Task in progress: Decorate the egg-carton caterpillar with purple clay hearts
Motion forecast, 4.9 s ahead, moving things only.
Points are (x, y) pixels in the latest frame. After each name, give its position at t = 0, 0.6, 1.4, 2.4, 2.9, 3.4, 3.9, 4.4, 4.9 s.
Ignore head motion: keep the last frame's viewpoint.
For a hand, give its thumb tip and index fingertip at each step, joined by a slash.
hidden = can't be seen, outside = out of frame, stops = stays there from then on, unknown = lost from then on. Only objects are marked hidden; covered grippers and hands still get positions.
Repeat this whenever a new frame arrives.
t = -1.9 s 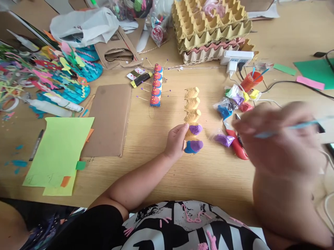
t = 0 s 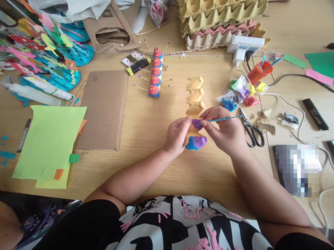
left hand: (195, 112)/(194, 128) (194, 114)/(196, 126) (192, 115)/(195, 127) (193, 117)/(197, 127) stops
right hand: (200, 120)/(206, 123) (200, 120)/(206, 124) (199, 119)/(205, 124) (199, 119)/(207, 125) (199, 119)/(207, 125) (199, 119)/(208, 124) (199, 120)/(207, 124) (197, 120)/(208, 124) (205, 116)/(212, 120)

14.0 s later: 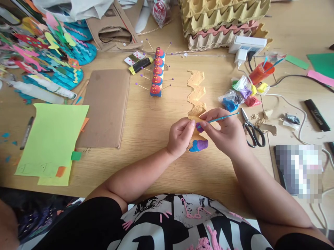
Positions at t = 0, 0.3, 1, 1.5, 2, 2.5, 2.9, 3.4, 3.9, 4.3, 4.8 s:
left hand: (195, 119)/(196, 132) (197, 120)/(194, 134) (197, 121)/(194, 135) (198, 122)/(192, 137) (198, 122)/(193, 137) (197, 120)/(194, 136) (198, 121)/(190, 138) (200, 123)/(191, 138) (195, 119)/(193, 133) (194, 118)/(194, 132) (191, 116)/(193, 128)
right hand: (196, 121)/(205, 123) (197, 120)/(206, 124) (201, 122)/(207, 124) (201, 121)/(207, 124) (200, 121)/(208, 123) (197, 121)/(205, 124) (197, 120)/(206, 124) (200, 120)/(207, 124) (204, 117)/(214, 123) (198, 120)/(205, 123) (197, 124)/(205, 126)

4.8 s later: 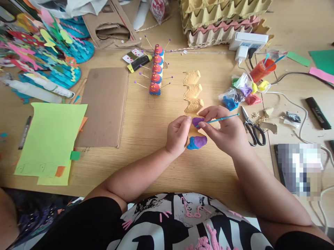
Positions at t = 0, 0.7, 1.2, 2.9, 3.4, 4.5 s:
left hand: (191, 114)/(192, 127) (192, 111)/(195, 124) (195, 107)/(200, 119) (201, 114)/(197, 119) (190, 107)/(195, 118) (191, 113)/(195, 123)
right hand: (197, 123)/(205, 125) (203, 117)/(208, 119) (199, 120)/(205, 122) stops

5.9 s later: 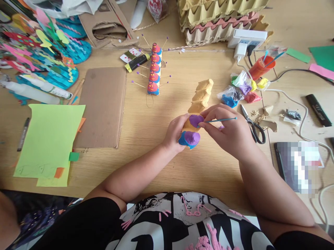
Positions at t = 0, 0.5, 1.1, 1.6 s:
thin blue sculpting tool: (218, 120) (218, 121) (220, 119) (224, 113)
right hand: (200, 122)/(205, 125) (201, 122)/(205, 126) (199, 123)/(203, 124) (206, 114)/(209, 116)

